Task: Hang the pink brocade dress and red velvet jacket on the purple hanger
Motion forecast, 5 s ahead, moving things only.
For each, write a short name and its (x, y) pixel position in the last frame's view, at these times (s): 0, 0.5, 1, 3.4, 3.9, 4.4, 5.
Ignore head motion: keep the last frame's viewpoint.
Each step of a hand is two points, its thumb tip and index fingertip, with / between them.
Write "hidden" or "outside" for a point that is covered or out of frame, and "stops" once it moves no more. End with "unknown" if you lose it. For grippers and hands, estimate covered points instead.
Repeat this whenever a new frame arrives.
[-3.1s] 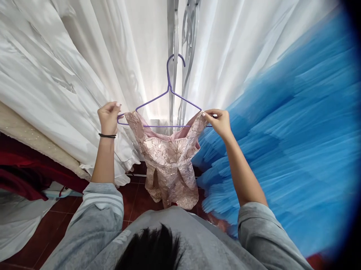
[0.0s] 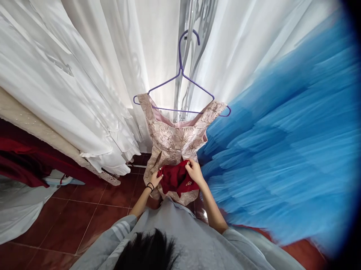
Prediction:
red velvet jacket: (177, 178) (175, 175) (152, 170) hidden hidden (172, 109) (175, 106)
left hand: (162, 175)/(161, 175) (132, 170)/(132, 171) (108, 155)/(107, 154) unknown
right hand: (186, 165)/(184, 164) (217, 164)/(215, 160) (208, 165)/(204, 159) unknown

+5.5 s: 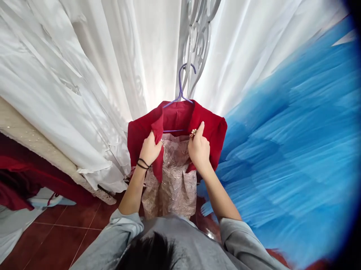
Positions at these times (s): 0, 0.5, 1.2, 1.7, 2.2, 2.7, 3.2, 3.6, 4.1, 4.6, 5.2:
red velvet jacket: (177, 124) (177, 136) (179, 139) (180, 138) (183, 145) (183, 142) (182, 143) (181, 143) (181, 141) (184, 138) (182, 138)
left hand: (160, 139)/(159, 134) (174, 159)/(171, 163) (177, 110)/(179, 112) (184, 115)/(181, 116) (168, 110)/(170, 113) (164, 142)/(162, 145) (163, 138)/(161, 139) (161, 133)/(160, 136) (160, 131)/(148, 108) (163, 130)/(150, 123) (163, 134)/(160, 131)
right hand: (194, 134)/(201, 123) (182, 158)/(181, 140) (182, 140)/(183, 140) (185, 151)/(186, 152) (165, 124)/(156, 123) (166, 121)/(171, 107) (181, 116)/(180, 116) (177, 129)/(180, 123) (206, 123)/(215, 109) (223, 135)/(224, 132) (199, 157)/(200, 160)

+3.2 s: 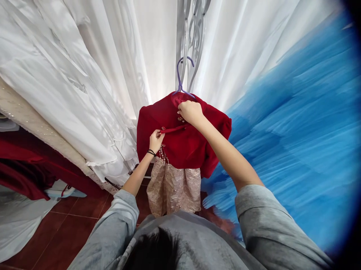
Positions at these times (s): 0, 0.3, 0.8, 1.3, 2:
left hand: (165, 132)/(163, 133) (163, 127)/(162, 129) (161, 125)/(150, 103) (164, 124)/(152, 117) (164, 128)/(161, 125)
right hand: (181, 109)/(180, 110) (177, 122)/(180, 117) (206, 116)/(215, 102) (224, 128)/(225, 125) (200, 151)/(202, 154)

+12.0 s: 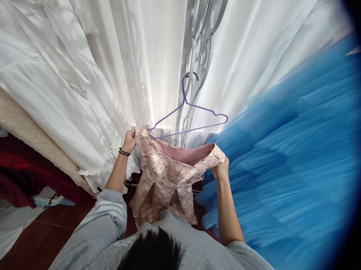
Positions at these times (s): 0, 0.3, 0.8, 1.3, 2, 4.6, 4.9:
pink brocade dress: (169, 178) (180, 177) (190, 167) (186, 170) (179, 180) (174, 184) (174, 184)
left hand: (146, 137)/(143, 133) (149, 142)/(144, 139) (153, 140)/(148, 140) (139, 130)/(138, 128) (145, 119)/(145, 119) (167, 197)/(166, 182) (163, 182)/(166, 181)
right hand: (210, 153)/(213, 149) (226, 141)/(227, 139) (228, 117)/(230, 118) (219, 121)/(225, 126) (215, 128)/(214, 129) (185, 202)/(188, 206) (209, 192)/(208, 197)

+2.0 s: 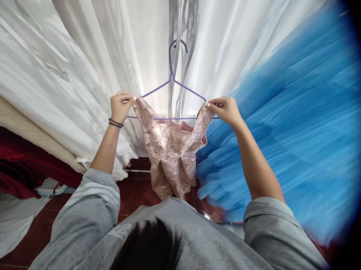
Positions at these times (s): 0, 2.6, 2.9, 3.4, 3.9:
red velvet jacket: hidden (175, 181) (180, 177) (174, 151) (170, 147)
left hand: (136, 99)/(135, 100) (165, 175)/(163, 162) (160, 161)/(163, 160) (121, 123)/(127, 117) (126, 123)/(123, 128)
right hand: (207, 104)/(206, 105) (181, 176)/(183, 179) (201, 164)/(200, 168) (224, 137)/(218, 134) (221, 128)/(216, 123)

